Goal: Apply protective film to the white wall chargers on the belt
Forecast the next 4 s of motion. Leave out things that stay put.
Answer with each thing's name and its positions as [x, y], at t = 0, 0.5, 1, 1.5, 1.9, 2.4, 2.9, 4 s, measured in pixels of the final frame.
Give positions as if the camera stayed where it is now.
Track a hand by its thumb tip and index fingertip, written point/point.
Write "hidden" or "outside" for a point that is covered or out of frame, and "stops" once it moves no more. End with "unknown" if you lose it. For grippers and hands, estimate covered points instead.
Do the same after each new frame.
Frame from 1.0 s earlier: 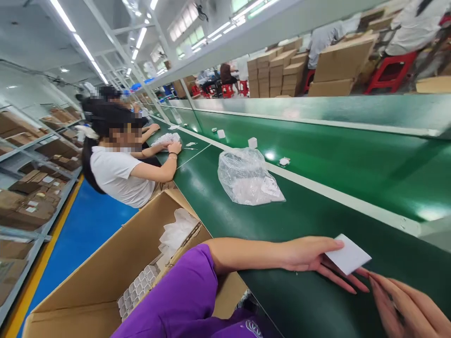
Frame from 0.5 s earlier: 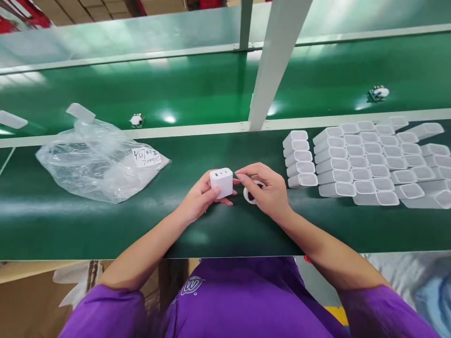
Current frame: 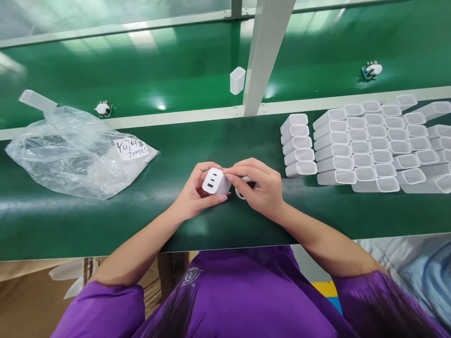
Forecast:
white wall charger shell: [216, 182] [216, 182] [211, 181] [216, 180] [219, 186] [218, 188] [218, 188] [196, 183]
small white tape roll: [244, 189] [241, 192] [241, 195] [242, 191] [243, 189] [243, 188] hidden [233, 212]
left hand: [229, 198]/[219, 169] [230, 198]/[217, 172] [228, 193]/[215, 171] [228, 194]/[218, 171] [231, 198]/[221, 175] [231, 197]/[222, 175] [232, 198]/[223, 175] [201, 175]/[209, 160]
right hand: [229, 174]/[222, 175] [228, 177]/[217, 177] [223, 183]/[211, 174] [225, 176]/[215, 172] [224, 177]/[221, 178] [226, 177]/[222, 179] [227, 178]/[222, 181] [217, 199]/[199, 176]

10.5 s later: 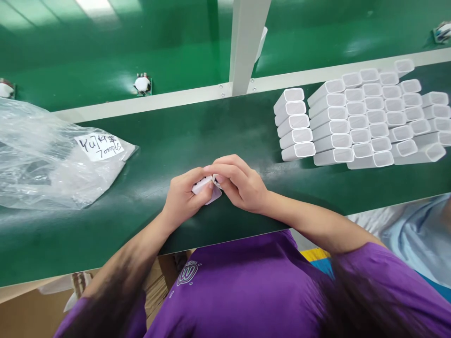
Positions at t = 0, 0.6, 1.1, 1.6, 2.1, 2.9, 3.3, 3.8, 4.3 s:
small white tape roll: [220, 181] [221, 179] [233, 177] [230, 178] [230, 180] [229, 179] [228, 174] [221, 182] [222, 182]
left hand: [210, 180]/[213, 184] [212, 176]/[215, 176] [211, 177]/[215, 170] [210, 183]/[212, 166] [210, 184]/[211, 167] [210, 182]/[212, 166] [210, 181]/[210, 162] [210, 185]/[214, 166] [213, 185]/[214, 167]
right hand: [219, 177]/[204, 173] [220, 176]/[205, 171] [212, 178]/[209, 178] [208, 186]/[213, 181] [208, 185]/[213, 181] [206, 183]/[213, 180] [215, 170]/[211, 169] [217, 179]/[204, 177] [219, 178]/[205, 175]

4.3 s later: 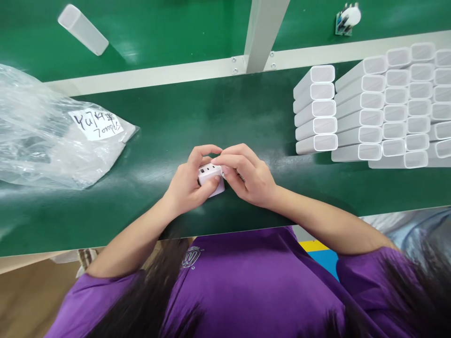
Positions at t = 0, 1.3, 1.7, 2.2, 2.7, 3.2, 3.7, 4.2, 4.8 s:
white wall charger shell: [211, 177] [213, 185] [211, 183] [207, 180] [208, 177] [208, 177] [204, 167] [193, 163] [202, 171]
small white tape roll: [228, 173] [234, 176] [233, 170] [243, 175] [241, 169] [239, 168] [244, 158] hidden hidden
left hand: [218, 175]/[220, 155] [218, 176]/[205, 171] [223, 171]/[206, 166] [217, 173]/[209, 164] [214, 172]/[215, 163] [217, 172]/[215, 166] [212, 157]/[209, 153] [199, 153]/[195, 145] [209, 161]/[205, 149]
right hand: [226, 168]/[211, 164] [224, 165]/[216, 169] [226, 160]/[218, 160] [220, 173]/[220, 172] [215, 170]/[221, 170] [213, 170]/[221, 169] [224, 154]/[223, 154] [257, 184]/[255, 185] [253, 186]/[249, 185]

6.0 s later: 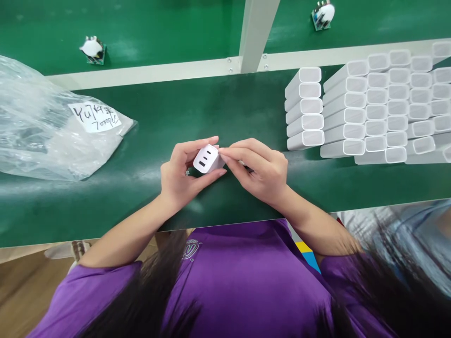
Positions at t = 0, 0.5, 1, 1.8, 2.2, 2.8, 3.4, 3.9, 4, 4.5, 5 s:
white wall charger shell: [209, 160] [202, 156] [193, 151] [197, 158] [202, 167] [212, 172] [215, 175] [216, 179] [217, 179] [212, 173] [215, 174]
small white tape roll: hidden hidden [240, 203] [248, 194] [234, 159] [234, 171] [236, 171] [234, 179] [234, 180] [236, 167] [230, 174]
left hand: [228, 174]/[208, 145] [219, 166]/[203, 139] [195, 149]/[205, 130] [200, 148]/[208, 142] [211, 155]/[217, 151] [219, 168]/[224, 159] [218, 172]/[217, 166] [218, 177]/[220, 175] [219, 177]/[219, 175] [218, 170]/[214, 161] [221, 173]/[217, 170]
right hand: [227, 154]/[216, 154] [226, 164]/[209, 153] [219, 186]/[194, 147] [224, 169]/[203, 144] [225, 146]/[224, 147] [228, 161]/[223, 159] [229, 163]/[221, 162] [228, 169]/[219, 168] [227, 170]/[217, 170] [231, 153]/[222, 151] [227, 164]/[216, 164]

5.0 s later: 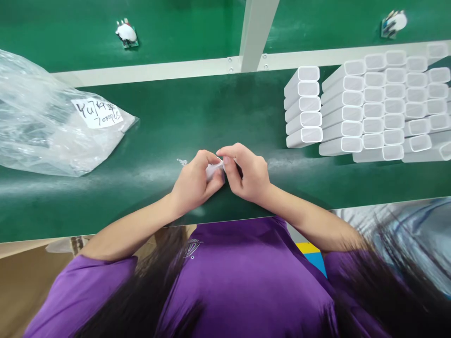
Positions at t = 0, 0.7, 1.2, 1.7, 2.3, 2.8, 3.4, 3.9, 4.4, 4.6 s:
white wall charger shell: [214, 171] [131, 95] [135, 9] outside stops
white wall charger shell: [304, 136] [304, 136] [304, 136] [306, 136] [238, 108] [169, 99] [153, 81] [164, 99] [195, 132] [199, 135]
small white tape roll: [230, 167] [241, 149] [223, 153] [219, 165] [220, 167] hidden hidden [209, 165] [242, 145] [243, 143]
left hand: [220, 168]/[216, 165] [138, 87]/[91, 51] outside [288, 142]/[305, 140] [234, 129]/[225, 127] [168, 112]/[160, 82] [141, 80]/[154, 92] [165, 114]/[170, 97] [197, 148]/[200, 116] [204, 151]/[204, 120]
right hand: [226, 158]/[216, 157] [236, 133]/[226, 135] [215, 144]/[207, 145] [206, 160]/[202, 164] [206, 158]/[201, 162] [200, 164]/[192, 158] [184, 161]/[191, 162] [195, 165]/[195, 168] [223, 126]/[223, 130] [226, 125]/[224, 131]

